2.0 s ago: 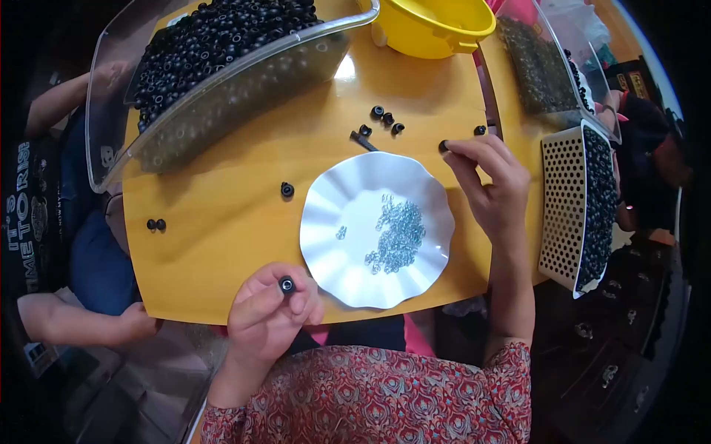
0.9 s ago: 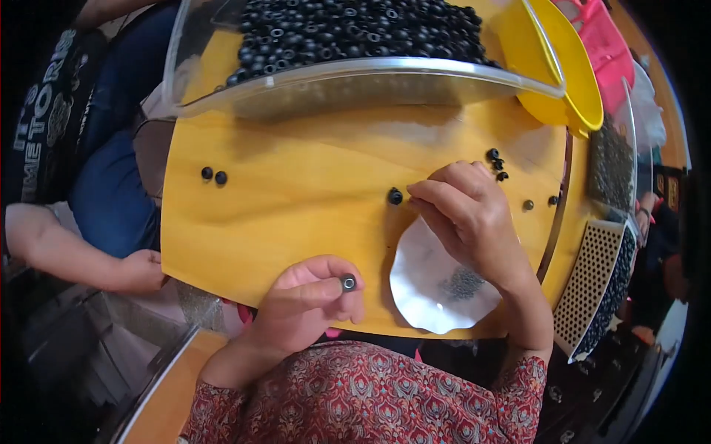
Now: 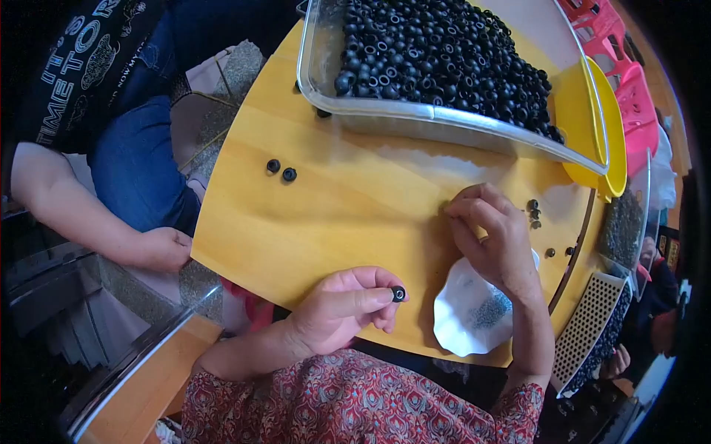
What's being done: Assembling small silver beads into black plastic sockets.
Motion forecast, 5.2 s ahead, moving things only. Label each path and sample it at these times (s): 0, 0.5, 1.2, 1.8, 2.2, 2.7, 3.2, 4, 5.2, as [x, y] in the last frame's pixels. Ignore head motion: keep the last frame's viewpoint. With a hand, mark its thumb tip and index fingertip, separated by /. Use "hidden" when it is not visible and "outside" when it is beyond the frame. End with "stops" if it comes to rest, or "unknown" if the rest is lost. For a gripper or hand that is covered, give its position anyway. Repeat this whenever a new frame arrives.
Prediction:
black plastic socket with silver bead: [398, 294] [397, 289] [396, 287] [393, 303] [390, 300] [391, 303] [397, 311] [381, 314] [377, 331]
left hand: [383, 294]/[399, 292] [382, 289]/[401, 289] [379, 282]/[396, 286] [380, 303]/[396, 304] [382, 301]/[394, 306] [384, 306]/[396, 303] [380, 308]/[396, 311] [381, 314]/[387, 316] [370, 319]/[375, 319]
right hand: [460, 221]/[455, 211] [464, 225]/[457, 208] [520, 110]/[514, 95] [472, 38]/[462, 25] [428, 91]/[408, 80] [478, 72]/[469, 63] [414, 83]/[399, 69] [505, 90]/[493, 77] [600, 250]/[609, 235]

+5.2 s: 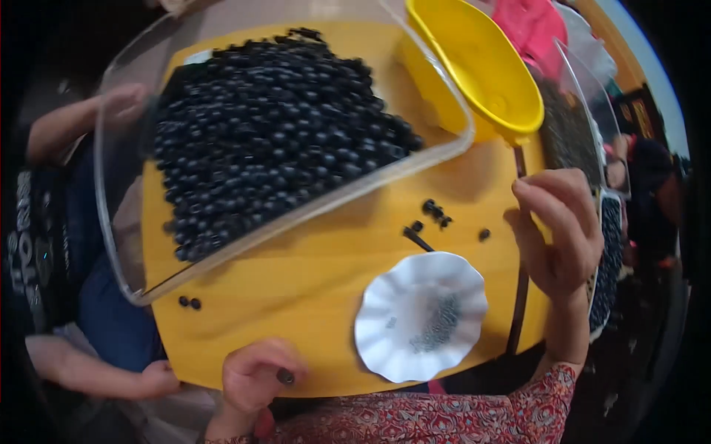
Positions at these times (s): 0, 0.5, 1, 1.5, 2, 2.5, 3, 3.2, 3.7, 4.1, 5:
black plastic socket with silver bead: [286, 376] [166, 392] [198, 370] [221, 344] [242, 319] [253, 319] [254, 316] [253, 315] [255, 315] [254, 316] [267, 318]
clear plastic bin of black sockets: [278, 139] [239, 141] [220, 161] stops
left hand: [273, 371]/[283, 367] [162, 376]/[181, 372] [182, 372]/[205, 374] [243, 334]/[250, 328] [215, 328]/[257, 325] [256, 322]/[260, 320] [261, 321]/[266, 318] [258, 321]/[265, 315] [255, 319]/[262, 314] [258, 320]/[264, 315] [263, 331]/[273, 317]
right hand: [511, 201]/[510, 182] [407, 231]/[387, 216] [350, 246]/[335, 220] [293, 141]/[260, 133] [283, 221]/[261, 215] [298, 147]/[254, 132] [269, 188]/[231, 180] [227, 247]/[207, 240] [293, 163]/[282, 154] [325, 133]/[301, 126] [221, 227]/[227, 221]

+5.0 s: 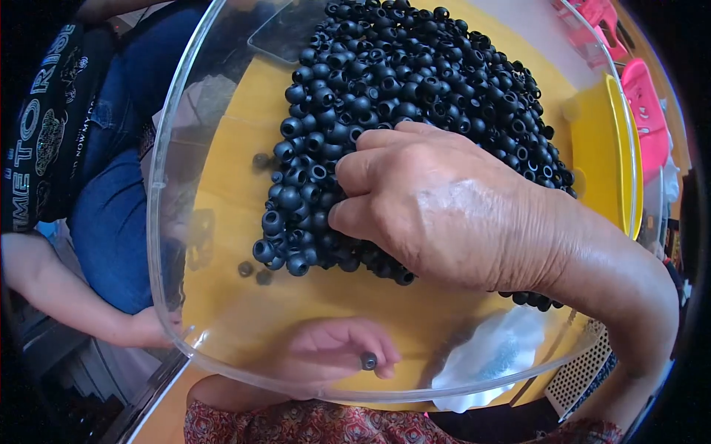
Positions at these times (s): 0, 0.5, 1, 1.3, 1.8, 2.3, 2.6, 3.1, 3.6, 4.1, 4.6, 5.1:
black plastic socket with silver bead: [369, 361] [377, 363] [390, 353] [391, 348] [384, 356] [383, 357] [386, 360] [388, 361] [390, 363] [386, 363] stops
left hand: [355, 374]/[380, 363] [365, 366]/[386, 365] [373, 359]/[402, 350] [373, 355]/[402, 344] [368, 368]/[399, 357] [369, 364]/[398, 353] [371, 366]/[397, 358] [372, 367]/[396, 362] [379, 366]/[403, 358] [368, 369]/[393, 364] stops
right hand: [376, 238]/[379, 229] [403, 275]/[402, 258] [432, 260]/[446, 256] [438, 258]/[446, 255] [370, 325]/[380, 287] [360, 286]/[371, 264] [369, 284]/[375, 265] [345, 234]/[331, 230] [354, 291]/[348, 279] [346, 201]/[335, 181] [361, 188]/[342, 171] [411, 157]/[393, 143]

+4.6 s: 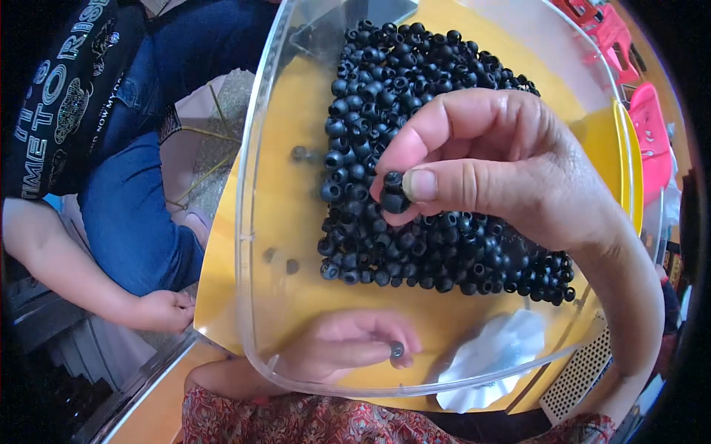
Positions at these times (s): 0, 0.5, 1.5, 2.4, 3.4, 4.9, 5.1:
black plastic socket with silver bead: [397, 350] [396, 351] [402, 357] [390, 358] [387, 352] outside outside
left hand: [384, 352]/[409, 348] [382, 354]/[408, 350] [388, 360]/[410, 357] [379, 361]/[400, 358] [377, 355]/[393, 355] outside outside
right hand: [413, 186]/[396, 171] [444, 166]/[429, 152] [466, 196]/[455, 184] [532, 301]/[498, 291] [428, 172]/[432, 161] outside outside

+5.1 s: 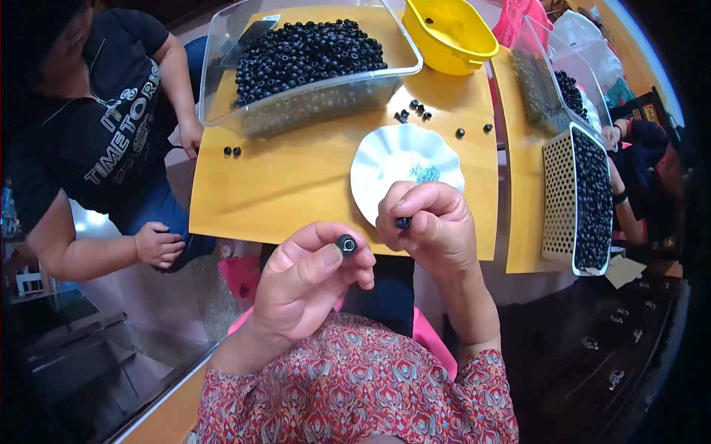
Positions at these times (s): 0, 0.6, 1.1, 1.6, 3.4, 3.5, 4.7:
black plastic socket with silver bead: [347, 244] [355, 274] [365, 269] [363, 260] [372, 273] [372, 273] [378, 273]
small black plastic plug: [402, 223] [388, 284] [380, 270] [377, 262] [384, 273] [384, 273] hidden
left hand: [322, 246]/[349, 235] [341, 282]/[359, 262] [351, 276]/[367, 256] [350, 268]/[365, 247] [364, 278]/[377, 257] [365, 278]/[377, 258] [368, 264]/[386, 262]
right hand: [418, 223]/[400, 208] [384, 308]/[402, 279] [374, 298]/[383, 268] [372, 294]/[380, 264] [380, 301]/[363, 255] [380, 303]/[363, 257] [379, 285]/[359, 246]

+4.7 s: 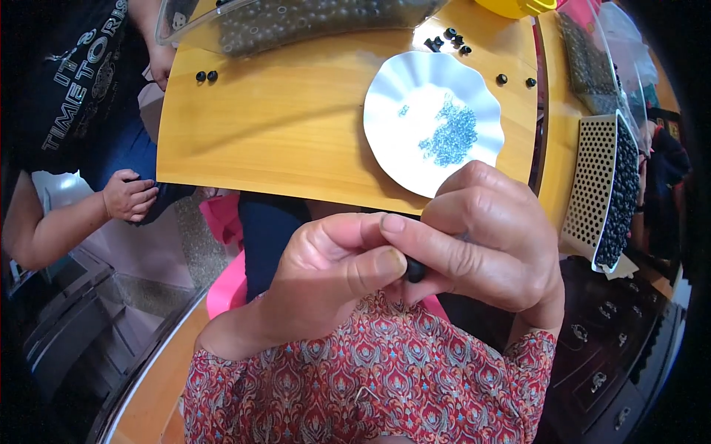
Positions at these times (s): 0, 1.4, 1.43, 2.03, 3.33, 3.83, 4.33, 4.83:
black plastic socket with silver bead: [413, 270] [399, 209] [403, 201] [535, 18] hidden hidden hidden hidden
left hand: [401, 258]/[422, 250] [383, 196]/[407, 191] [383, 194]/[407, 189] [317, 163]/[316, 147] [342, 169]/[340, 149] [344, 171]/[342, 150] [345, 169]/[344, 148] [347, 163]/[345, 146]
right hand: [408, 281]/[391, 231] [404, 236]/[391, 179] [405, 230]/[394, 176] [527, 26]/[524, 8] outside outside outside outside

